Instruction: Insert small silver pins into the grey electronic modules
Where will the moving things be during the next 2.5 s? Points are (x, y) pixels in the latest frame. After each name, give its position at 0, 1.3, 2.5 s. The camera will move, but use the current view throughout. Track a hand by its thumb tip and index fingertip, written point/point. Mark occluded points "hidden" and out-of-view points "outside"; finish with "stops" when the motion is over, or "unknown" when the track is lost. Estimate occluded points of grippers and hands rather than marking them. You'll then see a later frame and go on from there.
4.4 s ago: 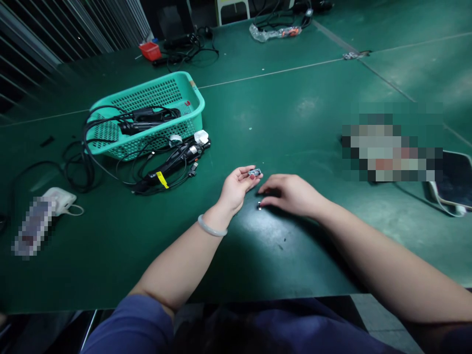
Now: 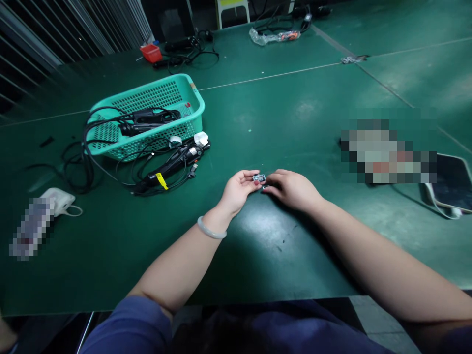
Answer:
small grey electronic module: (259, 178) (259, 179) (241, 172)
small silver pin: (263, 189) (271, 177) (268, 171)
left hand: (262, 182)/(258, 173) (262, 183)/(258, 173) (237, 173)/(239, 166)
right hand: (266, 186)/(263, 185) (279, 173)/(274, 177) (272, 169)/(267, 172)

